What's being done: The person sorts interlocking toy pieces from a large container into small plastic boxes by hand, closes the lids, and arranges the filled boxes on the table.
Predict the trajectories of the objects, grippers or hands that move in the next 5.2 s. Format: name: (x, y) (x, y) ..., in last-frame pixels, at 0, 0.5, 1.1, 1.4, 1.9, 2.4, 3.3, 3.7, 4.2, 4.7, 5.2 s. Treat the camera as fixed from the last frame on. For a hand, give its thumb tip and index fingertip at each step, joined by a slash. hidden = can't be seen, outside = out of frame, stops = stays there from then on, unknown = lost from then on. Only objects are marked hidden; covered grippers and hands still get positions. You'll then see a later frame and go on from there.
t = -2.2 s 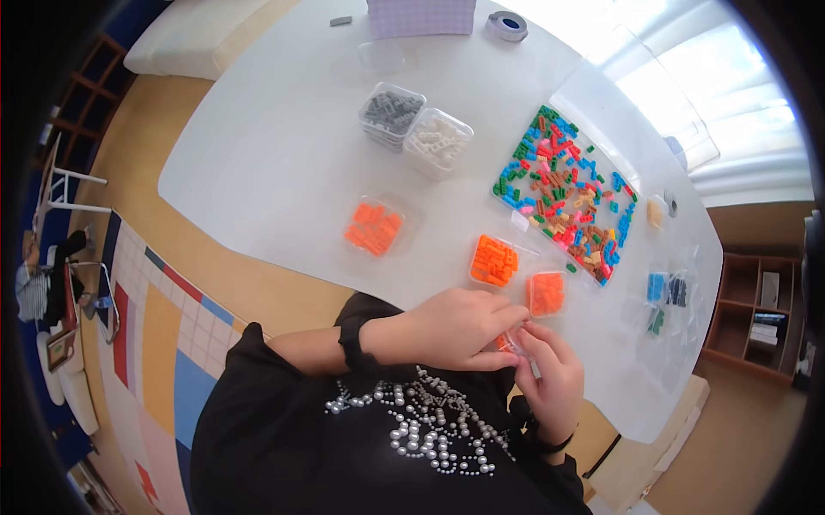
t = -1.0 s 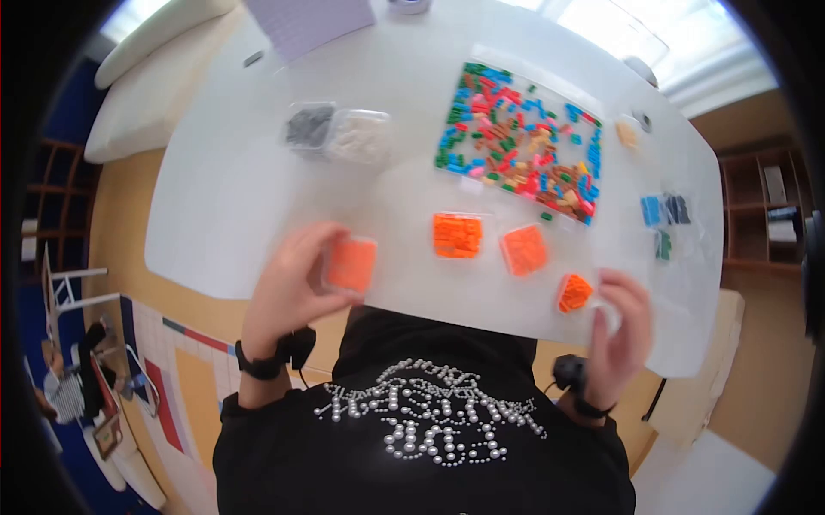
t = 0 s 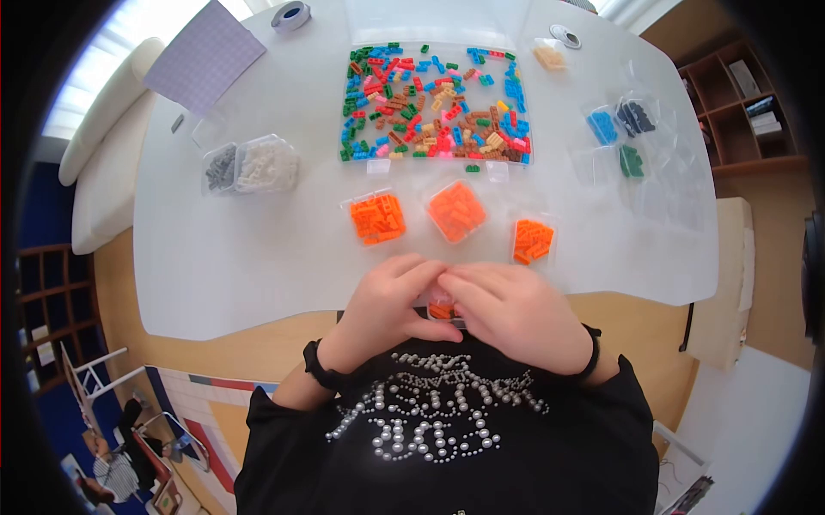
small clear lidded plastic box: (532, 241) (530, 244) (526, 248) (523, 248) (530, 242) (532, 295) (433, 259) (454, 259) (465, 266) (442, 259) (419, 269)
clear box of orange bricks: (442, 304) (458, 263) (471, 263) (478, 261) (472, 256) (471, 258) (473, 262) (470, 262) (471, 263) (466, 264) (456, 257)
left hand: (460, 335)/(448, 266) (456, 297)/(444, 233) (464, 293)/(457, 241) (471, 293)/(466, 239) (464, 289)/(458, 241) (467, 349)/(476, 315) (437, 264)/(442, 228) (473, 292)/(438, 218) (472, 297)/(462, 234) (457, 288)/(427, 218) (428, 294)/(409, 218)
right hand: (458, 316)/(459, 297) (516, 245)/(512, 220) (546, 259)/(534, 235) (543, 257)/(535, 241) (568, 225)/(575, 193) (576, 277)/(580, 269) (501, 248)/(490, 231) (507, 254)/(498, 236) (504, 256)/(491, 233) (502, 251)/(492, 227) (514, 248)/(508, 224)

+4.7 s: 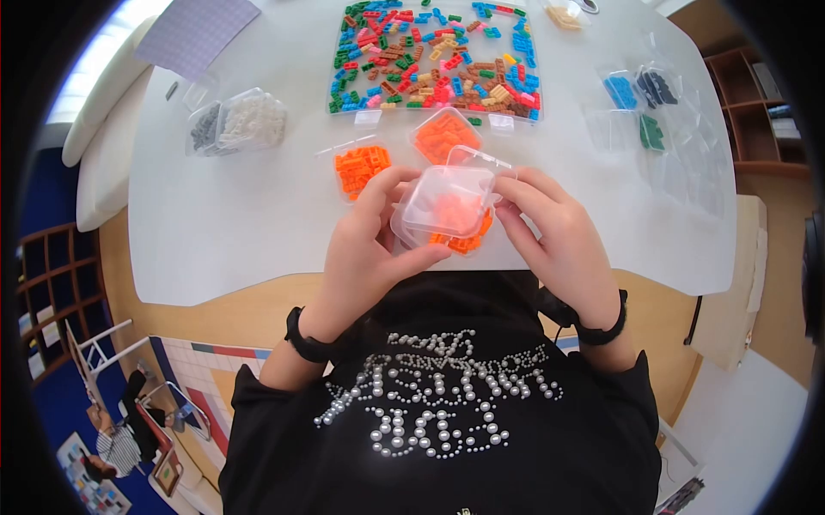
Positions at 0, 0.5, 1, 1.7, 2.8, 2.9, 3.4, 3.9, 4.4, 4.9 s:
small clear lidded plastic box: (432, 216) (406, 227) (446, 262) (542, 162) (519, 335) (519, 337) (645, 218) (629, 197) stops
few loose orange bricks: hidden (435, 243) (454, 301) hidden (540, 166) (540, 166) (540, 166) (540, 166) (540, 166) (532, 176)
left hand: (450, 251)/(418, 171) (415, 256)/(399, 172) (460, 319)/(444, 215) (535, 178)/(564, 138) (527, 336)/(547, 271) (510, 349)/(540, 287) (452, 252)/(469, 208) (430, 251)/(430, 225) (364, 204)/(358, 176) (340, 196)/(345, 162)
right hand: (503, 211)/(492, 183) (517, 208)/(509, 179) (471, 299)/(453, 267) (566, 220)/(551, 190) (550, 337)/(548, 333) (547, 344)/(546, 337) (640, 228)/(646, 201) (506, 267)/(490, 225) (557, 203)/(559, 162) (541, 192)/(539, 171)

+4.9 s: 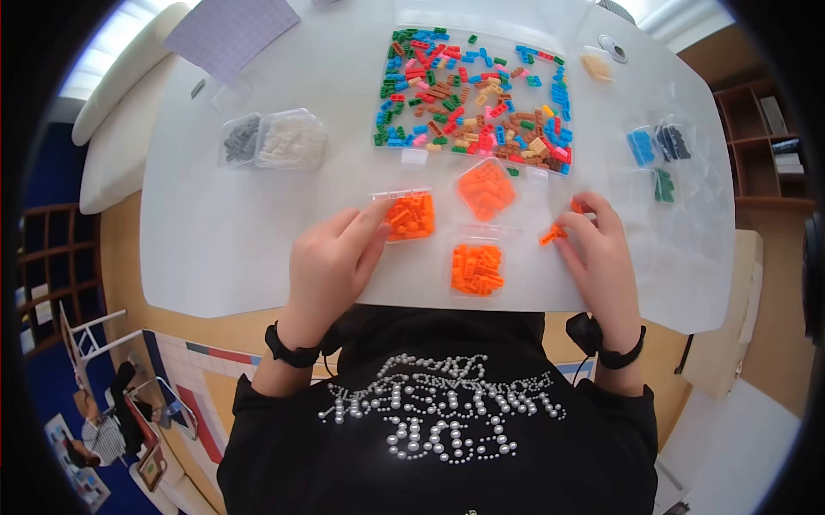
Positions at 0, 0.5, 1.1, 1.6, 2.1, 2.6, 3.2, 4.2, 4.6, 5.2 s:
clear box of orange bricks: (486, 189) (486, 189) (486, 189) (576, 216) (507, 346) (487, 337) (477, 332) (469, 340) (564, 250) (566, 222)
few loose orange bricks: (558, 228) (559, 231) (559, 241) (559, 241) (559, 241) (561, 238) (564, 288) hidden hidden hidden
left hand: (382, 232)/(392, 200) (417, 271)/(418, 252) (450, 287)/(452, 258) (461, 360)/(482, 316) (477, 368)/(534, 321) (452, 332)/(528, 318) (448, 333)/(515, 307) (426, 370)/(502, 296) (451, 295)/(456, 247) (449, 287)/(445, 264)
right hand: (564, 242)/(565, 224) (575, 237)/(580, 223) (549, 225)/(542, 194) (588, 253)/(593, 199) (525, 364)/(511, 330) (572, 248)/(571, 223) (579, 294)/(568, 273) (490, 370)/(484, 364) (582, 275)/(587, 257) (504, 307)/(497, 276)

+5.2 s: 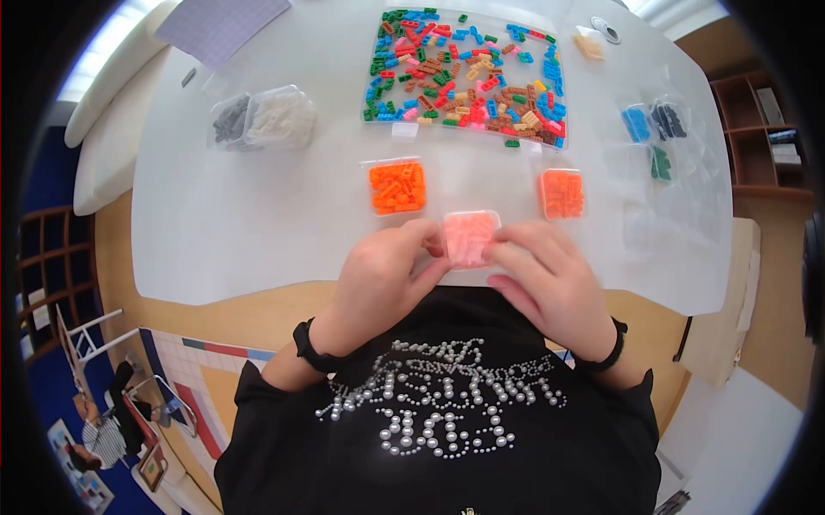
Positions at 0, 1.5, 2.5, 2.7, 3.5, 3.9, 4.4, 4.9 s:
clear box of orange bricks: (470, 239) (469, 236) (467, 243) (468, 244) (472, 239) (468, 246) (489, 187) (479, 176)
left hand: (442, 262)/(438, 237) (460, 273)/(454, 202) (461, 275)/(461, 208) (458, 276)/(457, 214) (455, 279)/(457, 206) (452, 278)/(454, 214) (463, 257)/(455, 194) (474, 233)/(441, 171)
right hand: (500, 280)/(492, 246) (492, 256)/(502, 228) (491, 273)/(497, 236) (489, 278)/(490, 240) (475, 265)/(474, 208) (493, 249)/(489, 207) (505, 249)/(505, 221) (503, 198)/(498, 160)

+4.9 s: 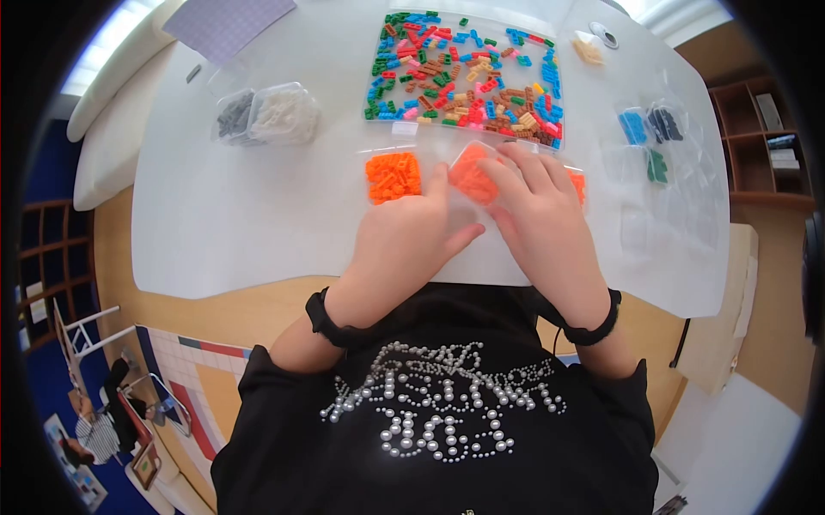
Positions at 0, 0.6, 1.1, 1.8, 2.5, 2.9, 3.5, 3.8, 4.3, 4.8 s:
clear box of orange bricks: (477, 174) (475, 218) (475, 221) (473, 219) (477, 212) (473, 211) (467, 217) (471, 219) stops
left hand: (471, 230)/(440, 169) (455, 249)/(454, 195) (455, 249)/(456, 194) (456, 250)/(456, 190) (448, 247)/(451, 217) (455, 252)/(452, 192) (457, 250)/(453, 182) (464, 252)/(454, 193) (464, 262)/(452, 196) (397, 215)/(401, 173)
right hand: (500, 196)/(495, 158) (507, 159)/(513, 146) (497, 243)/(499, 225) (483, 241)/(480, 216) (508, 229)/(504, 202) (490, 252)/(485, 228) (486, 232)/(487, 206) (507, 223)/(496, 199) (488, 236)/(490, 213) (493, 241)/(495, 226)

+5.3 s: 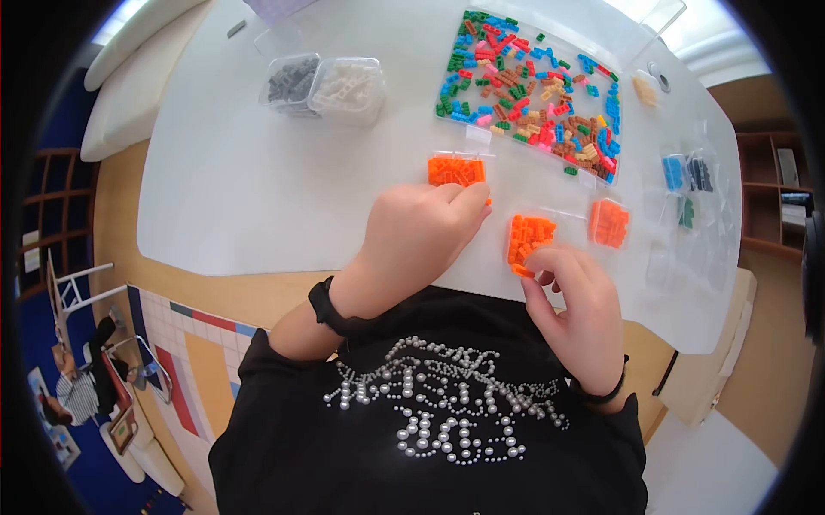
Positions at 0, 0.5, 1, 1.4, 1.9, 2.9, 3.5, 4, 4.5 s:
clear box of orange bricks: (531, 242) (531, 242) (531, 242) (531, 242) (531, 242) (531, 242) (525, 244) (525, 243) (620, 238)
clear box of orange bricks: (456, 178) (456, 178) (456, 178) (469, 173) (456, 185) (493, 282) (451, 188) (460, 189) (460, 189)
left hand: (478, 213)/(482, 189) (436, 193)/(422, 162) (432, 165)/(430, 113) (474, 205)/(493, 144) (455, 223)/(465, 149) (470, 301)/(486, 247) (440, 226)/(436, 158) (486, 259)/(491, 219) (491, 269)/(508, 238)
right hand: (527, 282)/(537, 270) (515, 260)/(526, 247) (510, 245)/(522, 227) (573, 280)/(583, 274) (555, 282)/(563, 275) (525, 310)/(538, 273) (534, 282)/(541, 259) (526, 275)/(542, 259) (603, 268)/(631, 216)

